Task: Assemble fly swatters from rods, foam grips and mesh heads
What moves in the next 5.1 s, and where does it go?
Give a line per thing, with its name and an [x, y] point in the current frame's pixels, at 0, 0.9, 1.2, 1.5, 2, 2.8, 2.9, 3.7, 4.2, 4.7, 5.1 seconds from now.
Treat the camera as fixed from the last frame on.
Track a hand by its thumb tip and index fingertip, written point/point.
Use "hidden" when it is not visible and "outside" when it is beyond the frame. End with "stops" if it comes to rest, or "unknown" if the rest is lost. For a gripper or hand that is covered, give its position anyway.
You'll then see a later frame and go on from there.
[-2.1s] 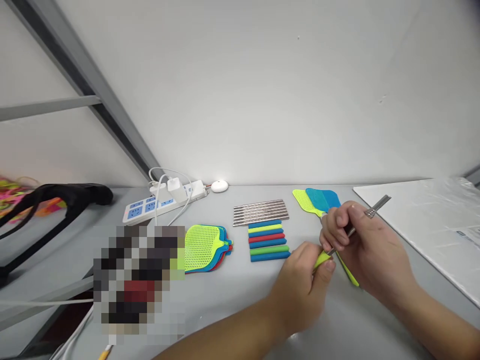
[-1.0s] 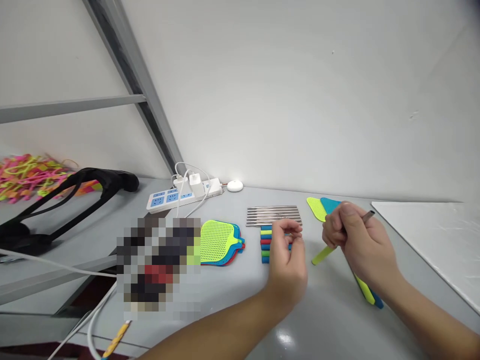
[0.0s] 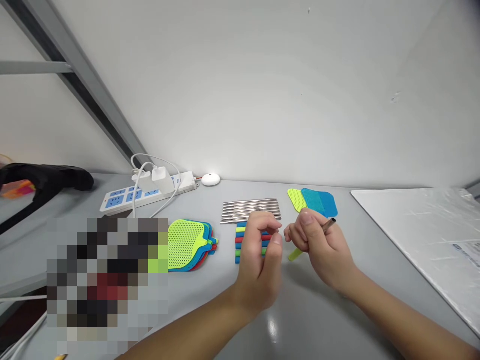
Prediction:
telescopic metal rod: [321, 231] [310, 230] [345, 226] [353, 216] [350, 212] [292, 230] [286, 233] [303, 237] [324, 205] [280, 224] [273, 227]
yellow-green foam grip: [296, 254] [300, 253] [308, 258] [321, 248] [323, 243] hidden hidden [316, 265] [325, 261] hidden hidden
yellow-green mesh head: [183, 244] [183, 244] [183, 244] [183, 244] [183, 244] [193, 246] [189, 245] [251, 202] [286, 209] [231, 207] [225, 205]
left hand: [275, 236]/[281, 229] [278, 227]/[282, 208] [293, 241]/[295, 230] [305, 264]/[296, 275] [305, 266]/[296, 284] [202, 290]/[200, 225] [192, 292]/[198, 234] [254, 241]/[278, 235] [278, 236]/[252, 228] [254, 208]/[256, 221] [251, 205]/[253, 216]
right hand: [302, 213]/[312, 242] [286, 220]/[293, 246] [334, 199]/[331, 235] [364, 181]/[355, 208] [344, 190]/[330, 208] [294, 247]/[287, 237] [289, 250]/[283, 243] [310, 229]/[295, 240] [310, 207]/[308, 215] [290, 233]/[275, 228] [286, 237]/[272, 227]

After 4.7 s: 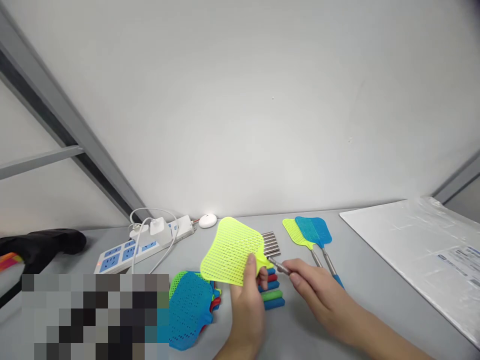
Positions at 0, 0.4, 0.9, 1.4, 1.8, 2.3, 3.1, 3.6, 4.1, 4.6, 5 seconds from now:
telescopic metal rod: [281, 267] [275, 271] [281, 272] [281, 268] [281, 267] [289, 272] [286, 271] [284, 270] [292, 281] [271, 266] [254, 275]
yellow-green mesh head: [233, 252] [228, 251] [231, 258] [228, 257] [228, 259] [237, 260] [241, 259] [234, 255] [247, 270] [191, 249] [163, 269]
left hand: [254, 254]/[258, 267] [251, 252]/[255, 263] [255, 258]/[268, 261] [252, 258]/[264, 259] [253, 258]/[266, 260] [267, 262]/[280, 261] [276, 264]/[282, 267] [273, 263]/[279, 269] [288, 273]/[289, 290] [229, 248]/[234, 260] [268, 264]/[269, 291]
right hand: [291, 276]/[277, 272] [289, 281]/[274, 270] [296, 277]/[279, 264] [297, 274]/[284, 263] [297, 273]/[286, 264] [299, 279]/[290, 275] [290, 275]/[293, 285] [292, 273]/[307, 291] [292, 286]/[297, 293] [298, 277]/[301, 288] [295, 283]/[298, 289]

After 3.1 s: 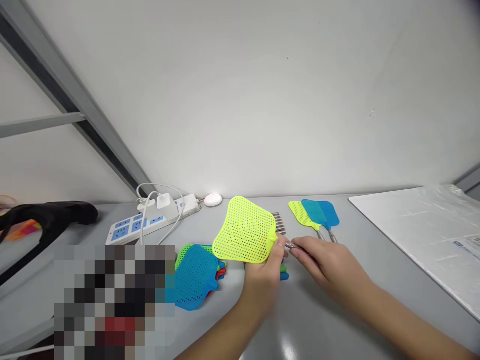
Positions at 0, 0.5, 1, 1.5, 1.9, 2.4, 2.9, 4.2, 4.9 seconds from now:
telescopic metal rod: [291, 246] [289, 244] [297, 256] [276, 239] [259, 247] [226, 230] [204, 270] [148, 237] [162, 234]
yellow-green foam grip: hidden hidden hidden hidden [370, 266] [373, 245] [362, 254] [324, 223] hidden
yellow-green mesh head: [246, 232] [238, 227] [251, 242] [196, 219] [168, 235] [52, 224] outside hidden hidden
left hand: [281, 238]/[287, 242] [279, 235]/[284, 243] [294, 246]/[293, 263] [234, 220]/[239, 232] [274, 237]/[274, 262] [215, 215]/[223, 246] [281, 247]/[281, 276] [207, 215]/[224, 238] [221, 214]/[231, 240]
right hand: [296, 250]/[298, 260] [298, 247]/[312, 265] [297, 260]/[301, 267] [304, 251]/[306, 261] [301, 256]/[303, 263] [309, 242]/[311, 247] [299, 261]/[301, 262] [318, 223]/[321, 224] [317, 224]/[323, 230]

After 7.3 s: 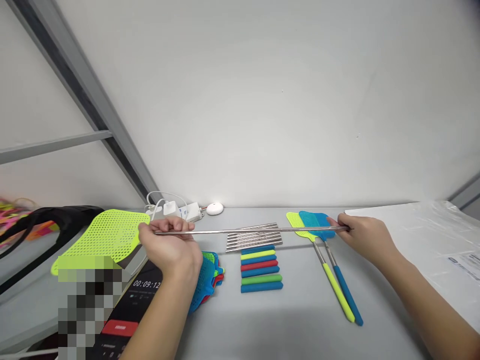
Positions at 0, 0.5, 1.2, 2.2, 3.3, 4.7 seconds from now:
telescopic metal rod: [247, 231] [278, 233] [292, 238] [295, 257] [344, 253] [343, 255]
yellow-green mesh head: [105, 238] [175, 237] [226, 234] [250, 228] [332, 222] [330, 222]
left hand: [146, 223]/[164, 229] [214, 223]/[231, 229] [237, 231]/[257, 254] [268, 236]/[271, 269] [355, 300]/[344, 308] [371, 321]/[338, 304]
right hand: [332, 221]/[351, 233] [328, 224]/[348, 236] [315, 235]/[333, 247] [297, 260]/[300, 280] [343, 245]/[342, 243] [343, 255]/[340, 251]

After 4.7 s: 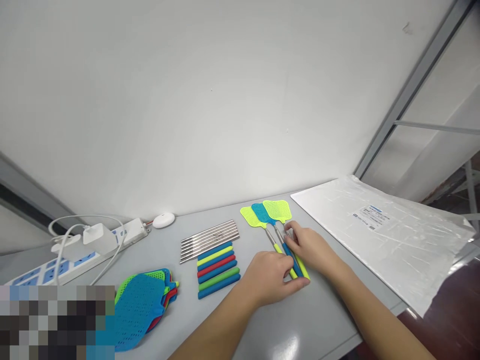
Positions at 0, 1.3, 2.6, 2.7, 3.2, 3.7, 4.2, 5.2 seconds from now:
telescopic metal rod: [288, 235] hidden [267, 250] stops
yellow-green foam grip: [301, 265] hidden hidden hidden hidden [284, 286] stops
telescopic metal rod: [209, 230] [207, 233] [270, 246] [271, 245] [260, 251] [280, 229] [268, 243] [270, 244]
blue foam grip: [219, 286] [219, 286] [247, 310] [248, 312] [252, 316] [222, 273] [205, 246] [227, 263]
left hand: [307, 282]/[284, 278] [266, 302]/[257, 309] [256, 305]/[247, 303] [247, 302]/[238, 292] [256, 327]/[245, 323] [213, 251]/[210, 254] [183, 245]/[184, 250] [204, 246]/[212, 258]
right hand: [288, 236]/[286, 233] [212, 234]/[210, 236] [263, 247]/[262, 257] [263, 244]/[264, 254] [255, 249]/[265, 263] [273, 228]/[270, 228] [265, 246]/[260, 240] [271, 240]/[265, 240]

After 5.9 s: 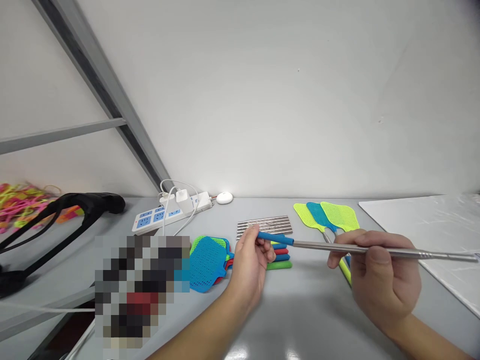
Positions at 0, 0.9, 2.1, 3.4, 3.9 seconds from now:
telescopic metal rod: [379, 251] [371, 216] [327, 254] [334, 261] [331, 278]
blue foam grip: [275, 238] [302, 247] [315, 281] [309, 291] [315, 294]
left hand: [260, 224]/[261, 237] [294, 248]/[293, 276] [321, 292]/[312, 290] [324, 300]/[314, 302] [323, 312]/[310, 297]
right hand: [368, 248]/[359, 244] [374, 209]/[363, 216] [336, 239]/[323, 244] [320, 249]/[327, 275] [311, 272]/[306, 282]

